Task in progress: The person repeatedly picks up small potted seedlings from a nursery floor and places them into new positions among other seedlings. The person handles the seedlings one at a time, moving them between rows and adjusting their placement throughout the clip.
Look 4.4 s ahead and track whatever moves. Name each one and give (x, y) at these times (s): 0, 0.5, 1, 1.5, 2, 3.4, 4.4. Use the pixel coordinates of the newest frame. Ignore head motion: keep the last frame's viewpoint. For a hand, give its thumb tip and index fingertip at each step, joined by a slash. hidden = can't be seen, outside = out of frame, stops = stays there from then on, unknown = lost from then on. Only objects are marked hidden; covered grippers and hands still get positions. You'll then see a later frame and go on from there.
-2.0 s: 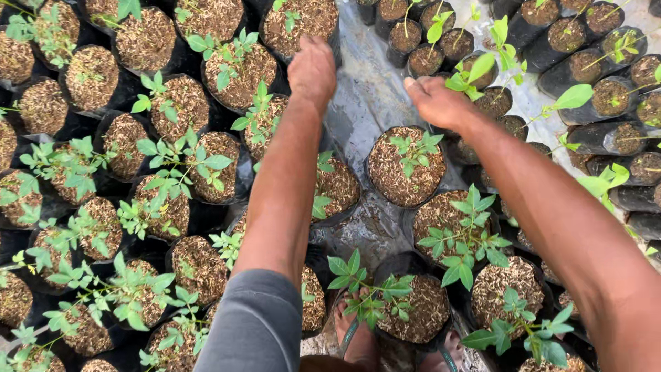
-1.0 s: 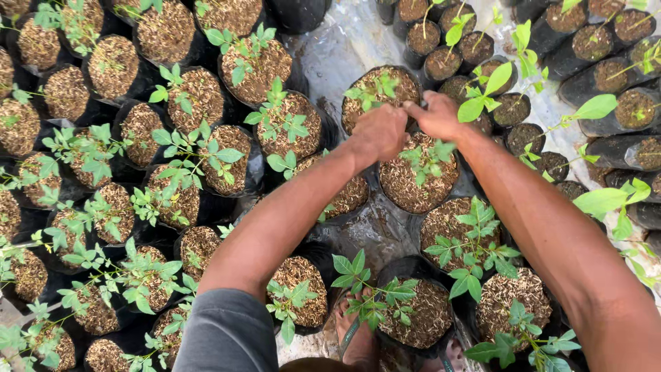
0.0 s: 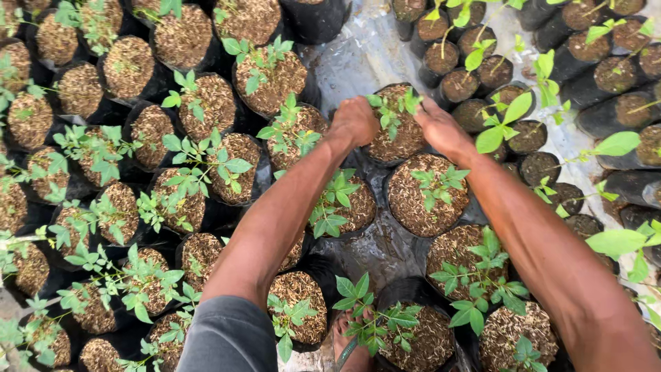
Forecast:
small seedling in black polybag: (315, 17) (315, 17) outside (359, 56) (357, 60) hidden (353, 61)
left hand: (368, 116)/(360, 114) (334, 27)/(323, 0) outside/(325, 3) (354, 95)/(361, 96) (345, 97)/(327, 89) (377, 284)/(352, 269) (413, 295)/(392, 255)
right hand: (414, 109)/(418, 95) (440, 112)/(435, 110) (436, 119)/(430, 112) (445, 106)/(434, 111) (393, 63)/(408, 76) (410, 300)/(424, 304) (482, 369)/(480, 335)

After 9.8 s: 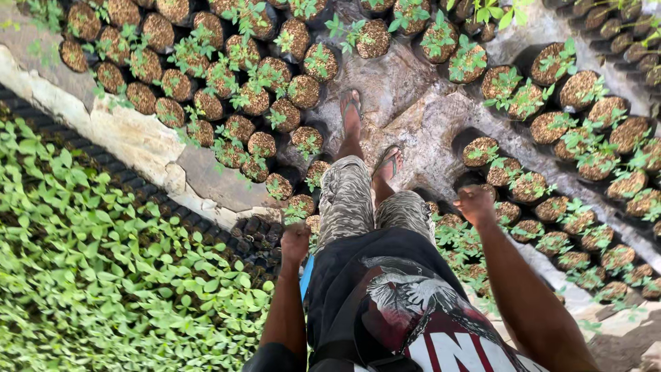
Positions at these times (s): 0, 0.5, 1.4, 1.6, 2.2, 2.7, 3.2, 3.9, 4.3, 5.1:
left hand: (309, 222)/(308, 223) (309, 218)/(307, 218) (289, 238)/(291, 236) (294, 220)/(295, 219) (354, 151)/(350, 145) (366, 45)/(362, 43) (388, 77)/(386, 74) (374, 114)/(374, 111) (369, 139)/(368, 138) (370, 149)/(365, 141)
right hand: (456, 188)/(457, 189) (412, 191)/(410, 189) (396, 208)/(397, 207) (422, 213)/(423, 213) (451, 237)/(441, 243) (398, 210)/(391, 210) (392, 199)/(391, 196) (391, 193)/(383, 192) (398, 147)/(404, 148) (419, 152)/(421, 158)

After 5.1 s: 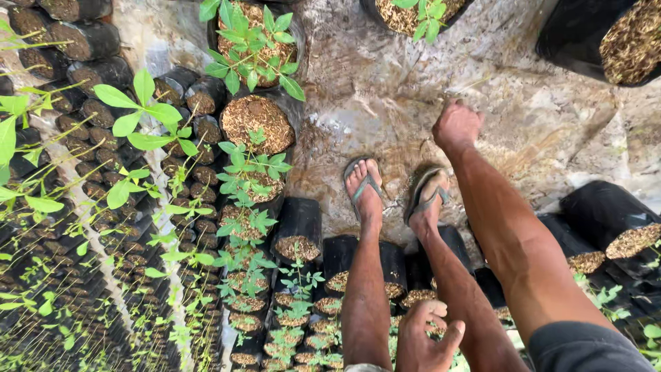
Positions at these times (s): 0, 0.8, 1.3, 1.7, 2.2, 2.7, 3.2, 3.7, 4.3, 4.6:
left hand: (462, 325)/(443, 308) outside outside outside (567, 253)/(549, 241) (508, 250)/(483, 237) (467, 242)/(438, 241) (417, 99)/(380, 98) outside outside
right hand: (439, 116)/(453, 98) outside outside outside (606, 206)/(612, 191) (511, 222)/(488, 201) (479, 188)/(444, 192) outside outside outside

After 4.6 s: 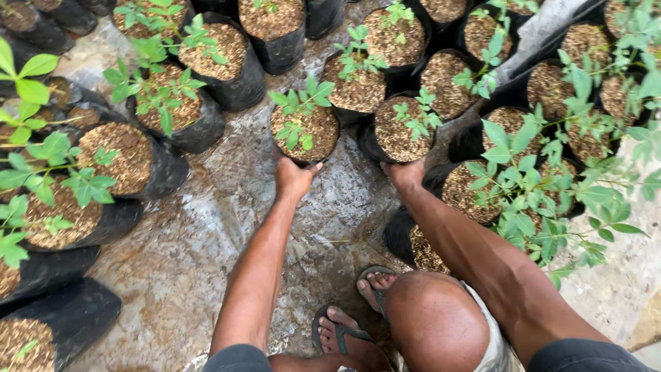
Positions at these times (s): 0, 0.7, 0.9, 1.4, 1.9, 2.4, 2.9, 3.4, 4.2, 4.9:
leafy seedling in black polybag: outside outside outside outside outside (247, 320) (251, 159) (260, 165) (254, 164) (254, 164)
left hand: (325, 162)/(304, 146) (320, 169)/(279, 138) (305, 220)/(287, 202) outside outside outside/(236, 371) (222, 183)/(224, 195) (227, 171)/(226, 178) outside outside
right hand: (380, 160)/(411, 146) (356, 193)/(365, 175) (297, 230)/(291, 220) outside outside (268, 273)/(279, 266) (272, 135)/(294, 143) (288, 148)/(302, 136) outside/(267, 364) outside

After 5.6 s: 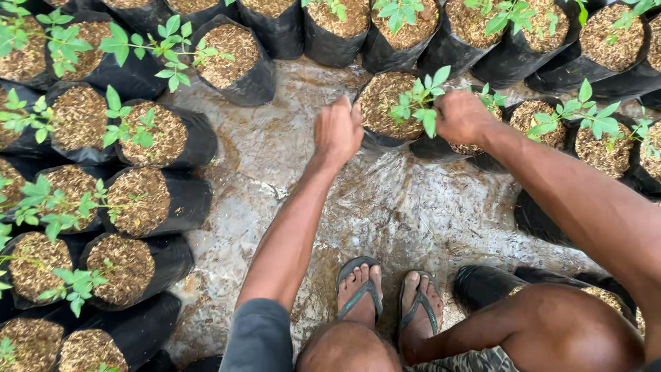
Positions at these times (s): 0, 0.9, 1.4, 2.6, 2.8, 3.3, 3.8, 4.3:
tall seedling in black polybag: (229, 57) (229, 57) (224, 53) (296, 120) (301, 117) (303, 125) stops
left hand: (356, 108)/(348, 112) (365, 107)/(357, 105) (255, 60)/(265, 84) (293, 128)/(280, 119) (311, 123)/(293, 111) (308, 133)/(304, 118) (309, 138)/(302, 130) (279, 156)/(276, 167)
right hand: (439, 120)/(442, 120) (435, 134)/(445, 128) (410, 157)/(433, 162) (320, 106)/(317, 90) (317, 103)/(313, 87) (324, 114)/(299, 98) (322, 140)/(313, 128) (326, 115)/(319, 110)

